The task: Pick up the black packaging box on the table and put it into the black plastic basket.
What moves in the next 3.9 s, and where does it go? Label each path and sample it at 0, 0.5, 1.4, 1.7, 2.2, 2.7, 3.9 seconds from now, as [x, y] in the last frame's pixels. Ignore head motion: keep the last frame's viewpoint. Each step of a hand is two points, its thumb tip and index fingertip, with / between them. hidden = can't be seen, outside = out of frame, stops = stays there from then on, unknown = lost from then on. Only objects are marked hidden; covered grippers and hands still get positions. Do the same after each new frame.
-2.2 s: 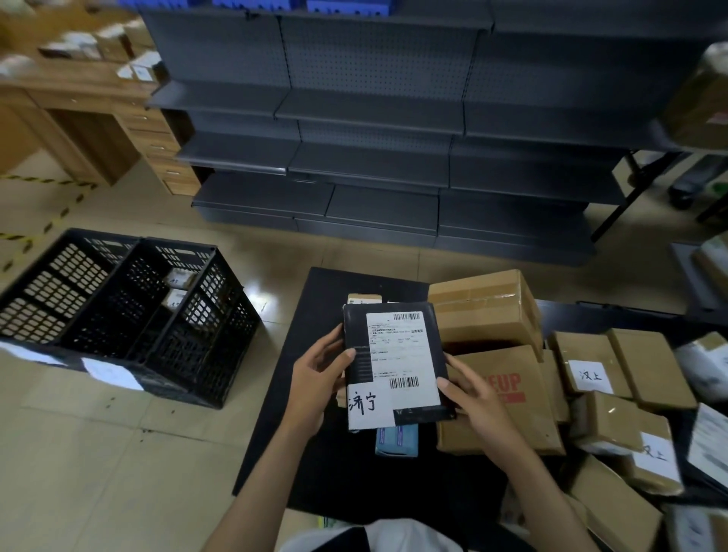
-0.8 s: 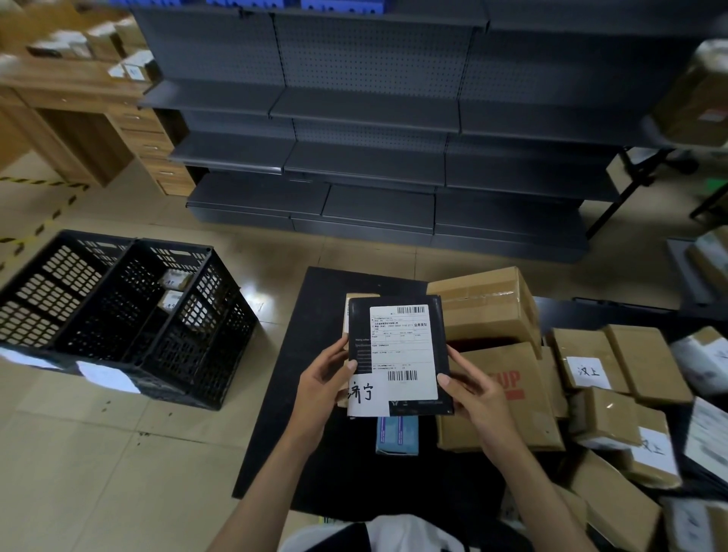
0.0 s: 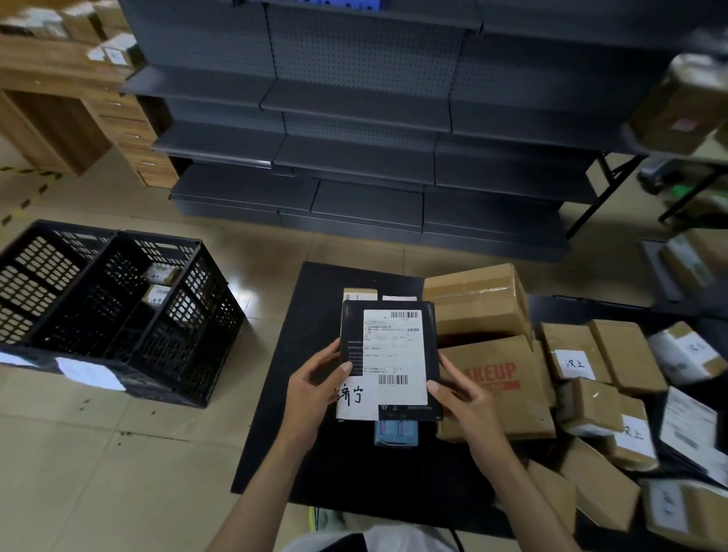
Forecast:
flat black packaging box: [389, 360] [324, 387] outside outside outside [53, 297] [176, 283]
left hand: [349, 369]/[341, 341] [281, 404]/[271, 381] outside outside outside [29, 301]/[27, 291] [163, 285]/[164, 274]
right hand: [429, 388]/[439, 354] [408, 404]/[411, 380] [116, 436]/[118, 415] [53, 408]/[61, 390] [65, 307]/[75, 302] [108, 307]/[107, 312] [162, 303]/[166, 291]

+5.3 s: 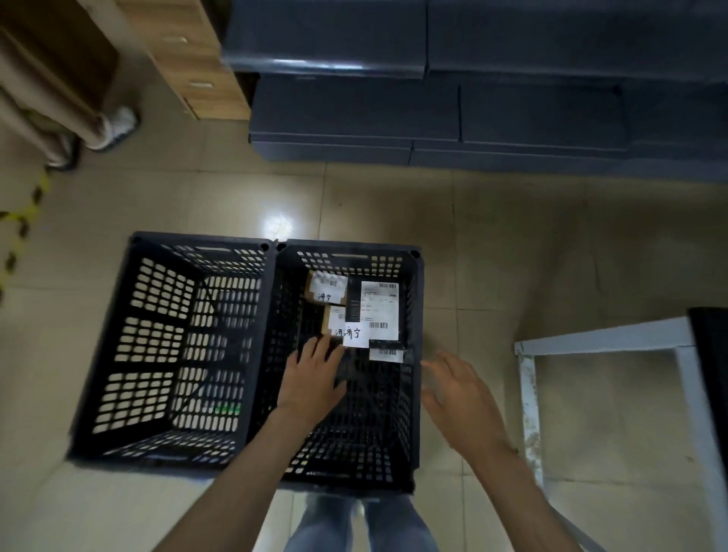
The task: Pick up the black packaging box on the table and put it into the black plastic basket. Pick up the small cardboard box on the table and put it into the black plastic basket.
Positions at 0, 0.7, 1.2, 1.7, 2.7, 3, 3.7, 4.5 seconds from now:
left hand: [348, 378]/[341, 341] outside/[360, 482] outside outside outside outside outside outside
right hand: [428, 392]/[426, 367] outside outside outside outside outside outside unknown

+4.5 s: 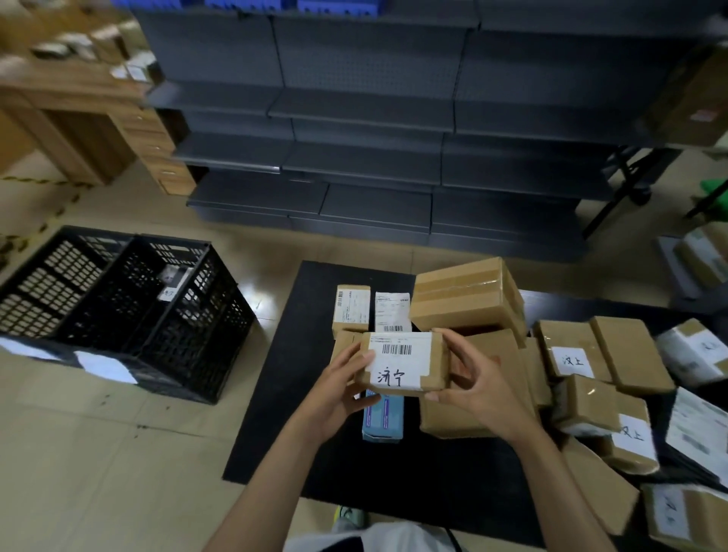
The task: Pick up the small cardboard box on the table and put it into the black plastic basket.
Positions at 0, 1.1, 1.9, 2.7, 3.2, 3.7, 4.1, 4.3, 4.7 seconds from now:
small cardboard box with handwritten label: [404, 362] [410, 358] [406, 355] [414, 367] [412, 363] [416, 369] [419, 361] [419, 360] [425, 371]
left hand: [378, 358]/[376, 344] [395, 362]/[376, 326] [385, 390]/[374, 326] [387, 351]/[387, 352] [384, 340]/[389, 351] [394, 368]/[386, 329] [393, 394]/[390, 330] [395, 394]/[390, 328] [407, 409]/[400, 341]
right hand: [425, 399]/[434, 331] [450, 376]/[458, 330] [441, 397]/[452, 328] [457, 363]/[450, 348] [456, 361]/[448, 354] [457, 396]/[457, 345] [453, 401]/[458, 333] [455, 402]/[459, 334] [468, 413]/[470, 343]

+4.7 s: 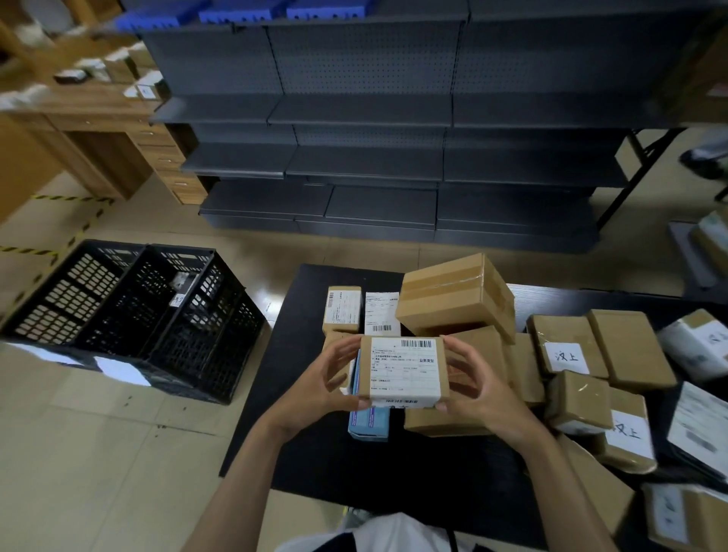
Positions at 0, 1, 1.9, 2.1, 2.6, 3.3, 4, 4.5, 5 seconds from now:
small cardboard box with handwritten label: [403, 370] [166, 459] outside outside [77, 300] [164, 323] [176, 317] [176, 317] [169, 311]
left hand: [373, 409]/[369, 341] [126, 478]/[126, 464] outside outside [63, 298]/[62, 303] [155, 317]/[151, 325] [169, 319]/[170, 312] [173, 325]/[171, 305] [175, 322]/[168, 298]
right hand: [434, 412]/[440, 341] [199, 440]/[210, 419] [67, 348]/[86, 327] [61, 318]/[85, 304] [85, 291]/[109, 289] [160, 310]/[170, 302] [163, 319]/[173, 308] [166, 321]/[174, 308] [157, 331]/[170, 311]

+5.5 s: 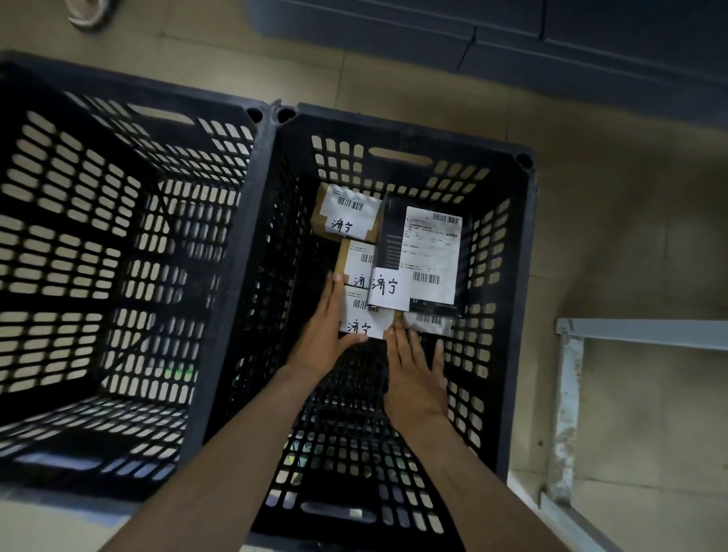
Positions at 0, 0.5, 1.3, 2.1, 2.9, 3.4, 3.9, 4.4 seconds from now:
left hand: [363, 338]/[335, 272] [362, 347]/[334, 280] outside unknown

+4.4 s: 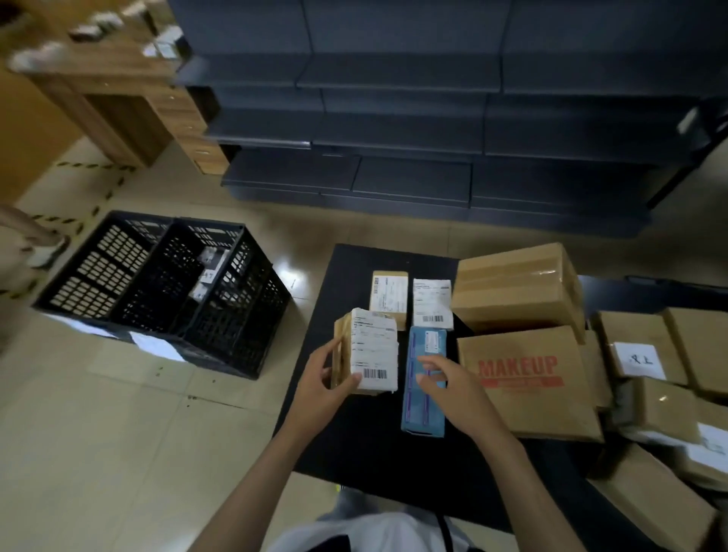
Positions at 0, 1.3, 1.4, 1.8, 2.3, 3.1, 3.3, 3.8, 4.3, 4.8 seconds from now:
small taped cardboard box with printed label: [365, 352] [393, 381] [393, 387] [389, 389] [386, 387] [396, 364] [397, 360] [396, 357] [398, 357] [395, 350]
left hand: [362, 374]/[342, 336] [373, 397]/[367, 344] [375, 405]/[370, 346] [370, 408]/[363, 349] [367, 403]/[361, 347] [369, 371]/[359, 328] [372, 367]/[358, 322] [375, 363]/[357, 319] [380, 366]/[360, 319] [369, 354]/[359, 324]
right hand: [417, 373]/[416, 356] [403, 400]/[416, 361] [411, 375]/[419, 349] [420, 365]/[417, 347] [416, 362]/[412, 345] [411, 376]/[413, 352] [413, 372]/[411, 351] [411, 367]/[408, 350] [414, 367]/[409, 353] [405, 369]/[411, 345]

